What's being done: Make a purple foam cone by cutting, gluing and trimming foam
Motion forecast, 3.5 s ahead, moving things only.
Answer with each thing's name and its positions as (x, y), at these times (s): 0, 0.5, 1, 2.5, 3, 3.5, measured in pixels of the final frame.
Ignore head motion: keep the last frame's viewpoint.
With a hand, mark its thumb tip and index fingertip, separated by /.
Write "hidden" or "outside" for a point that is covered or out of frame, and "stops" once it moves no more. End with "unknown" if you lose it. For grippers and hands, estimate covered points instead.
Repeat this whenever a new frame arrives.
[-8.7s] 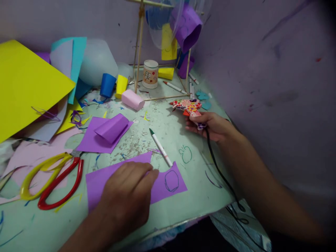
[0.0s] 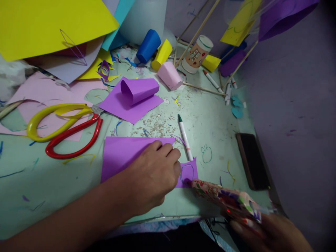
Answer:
floral hot glue gun: hidden hidden (225, 183) hidden hidden (257, 179)
left hand: (160, 177)/(171, 174) (160, 177)/(172, 174) (161, 178)/(171, 173) (163, 177)/(172, 174) (161, 177)/(172, 173) (165, 172)/(173, 169)

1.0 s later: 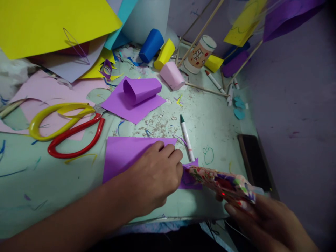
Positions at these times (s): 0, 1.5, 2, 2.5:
floral hot glue gun: (227, 184) hidden hidden (260, 181)

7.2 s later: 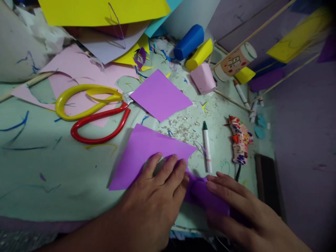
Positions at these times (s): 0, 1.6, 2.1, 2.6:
purple foam cone: (210, 196) (223, 207) (221, 203) (220, 201)
left hand: (175, 206)/(187, 177) (180, 203)/(189, 177) (183, 205)/(189, 176) (183, 204)/(190, 176)
right hand: (222, 221)/(207, 219) (240, 232)/(240, 222) (223, 222)/(217, 227) (229, 219)/(207, 211)

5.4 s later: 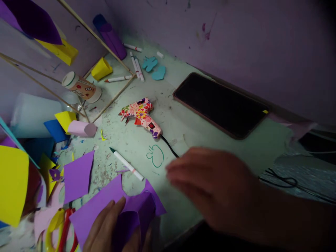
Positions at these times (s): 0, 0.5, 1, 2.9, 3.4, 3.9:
floral hot glue gun: (141, 114) (141, 114) (140, 113) (162, 178) (159, 188) (158, 190)
right hand: (175, 179)/(169, 186) (146, 127)/(163, 124) (146, 133)/(157, 125) (180, 192)/(168, 190) (187, 199)/(167, 199) (186, 203)/(175, 210)

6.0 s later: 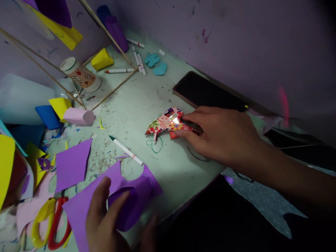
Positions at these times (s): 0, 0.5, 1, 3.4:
left hand: (136, 211)/(131, 194) (113, 215)/(102, 195) (131, 208)/(126, 190) unknown
right hand: (176, 131)/(184, 128) (174, 168)/(160, 151) unknown

